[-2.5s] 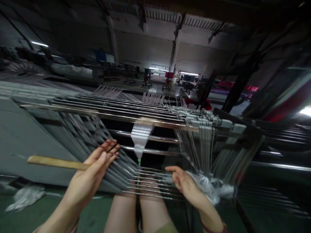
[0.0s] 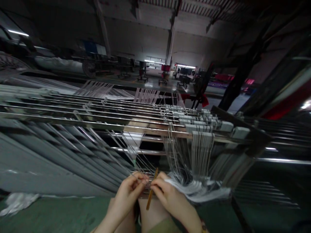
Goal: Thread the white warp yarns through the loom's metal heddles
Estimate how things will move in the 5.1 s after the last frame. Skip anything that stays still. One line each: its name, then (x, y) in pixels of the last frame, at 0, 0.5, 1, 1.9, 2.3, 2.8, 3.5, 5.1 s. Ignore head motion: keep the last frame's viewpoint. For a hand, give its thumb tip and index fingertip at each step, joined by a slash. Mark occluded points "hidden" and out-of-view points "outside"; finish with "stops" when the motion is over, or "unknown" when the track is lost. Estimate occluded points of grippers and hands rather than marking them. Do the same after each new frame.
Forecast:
flat wooden stick: (152, 189) (169, 190) stops
bundle of white warp yarns: (194, 190) (194, 188) (195, 185) (206, 184) (205, 186) (206, 187) (206, 186) (186, 191)
small bunch of metal heddles: (131, 155) (135, 155) (148, 155) (141, 155) (142, 155) (141, 155) (138, 154) (142, 154)
left hand: (147, 179)/(148, 180) (123, 176)/(115, 163) (154, 163)/(165, 159) (147, 160)/(151, 159) (148, 156)/(151, 152) (151, 156)/(155, 156) (148, 148)/(148, 148) (147, 154)/(148, 147)

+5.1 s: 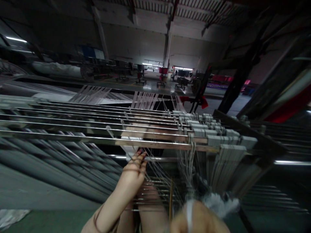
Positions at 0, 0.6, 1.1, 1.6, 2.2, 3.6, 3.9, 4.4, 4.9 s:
bundle of white warp yarns: (190, 206) (204, 199) (200, 203) (194, 196) (196, 190) (207, 199) (200, 199) (205, 198) (206, 199)
small bunch of metal heddles: (141, 161) (136, 165) (139, 165) (136, 163) (132, 162) (138, 162) (141, 161) (138, 162) (138, 166)
left hand: (147, 162)/(147, 154) (142, 195)/(146, 191) (162, 209)/(164, 190) (149, 176)/(152, 165) (143, 166)/(145, 165) (144, 163)/(146, 160) (144, 194)/(148, 191) (149, 162)/(150, 155) (146, 161)/(148, 156)
right hand: (182, 195)/(183, 212) (156, 175)/(155, 175) (164, 174)/(157, 169) (158, 161)/(154, 156) (151, 159)/(147, 157) (166, 179)/(160, 177) (152, 180)/(144, 181) (168, 186)/(160, 183) (165, 183)/(156, 182)

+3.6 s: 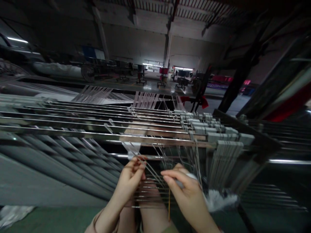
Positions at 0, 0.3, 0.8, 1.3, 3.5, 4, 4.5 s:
bundle of white warp yarns: (207, 194) (200, 194) (205, 193) (206, 195) (215, 200) (210, 203) (214, 198)
small bunch of metal heddles: (140, 161) (143, 159) (139, 161) (139, 164) (150, 168) (150, 168) (148, 165)
left hand: (145, 161)/(147, 159) (146, 190)/(149, 188) (150, 160)/(151, 153) (148, 159)/(149, 154) unknown
right hand: (167, 176)/(161, 174) (154, 177)/(146, 178) (169, 183)/(161, 180) (166, 180)/(158, 179) (185, 171)/(181, 168) (172, 173)/(168, 171) (170, 171)/(165, 171)

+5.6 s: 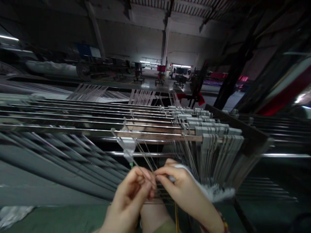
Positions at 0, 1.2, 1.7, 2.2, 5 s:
flat wooden stick: (176, 217) (176, 217) (176, 217) (176, 217) (87, 194)
bundle of white warp yarns: (204, 189) (203, 191) (206, 191) (203, 193) (227, 202)
small bunch of metal heddles: (141, 162) (143, 160) (151, 159) (151, 159) hidden
left hand: (150, 181)/(150, 181) (149, 167)/(150, 168) (151, 181)/(158, 189) (138, 158)/(139, 152) (115, 200)/(125, 199)
right hand: (160, 176)/(152, 178) (155, 188)/(145, 191) (163, 179)/(163, 181) (162, 181)/(152, 177) outside

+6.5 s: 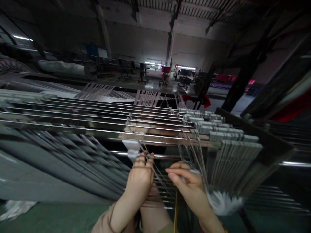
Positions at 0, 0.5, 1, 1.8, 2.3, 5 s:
flat wooden stick: (175, 210) (175, 210) (175, 210) (175, 210) (175, 210) (136, 194)
bundle of white warp yarns: (215, 201) (207, 196) (211, 197) (208, 203) (210, 211) (197, 202)
small bunch of metal heddles: (151, 163) (146, 164) (145, 164) (153, 163) (188, 161) hidden
left hand: (151, 164)/(155, 156) (153, 183)/(156, 186) (148, 188)/(148, 198) (154, 211)/(156, 220) (147, 208)/(151, 189) (128, 214)/(131, 215)
right hand: (171, 173)/(166, 172) (160, 175)/(157, 175) (161, 179)/(159, 182) (155, 184)/(152, 187) (182, 220)/(195, 213) (151, 216)/(146, 232)

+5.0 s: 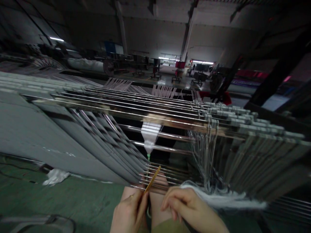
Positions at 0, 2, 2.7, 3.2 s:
flat wooden stick: (152, 181) (188, 193) stops
bundle of white warp yarns: (214, 197) (226, 189) (227, 191) (233, 197)
left hand: (144, 197)/(146, 199) (168, 153)/(169, 150) (168, 153)/(169, 154) (159, 153)/(158, 145)
right hand: (168, 201)/(163, 214) (180, 149)/(175, 148) (176, 151)/(172, 151) (183, 155)/(178, 152)

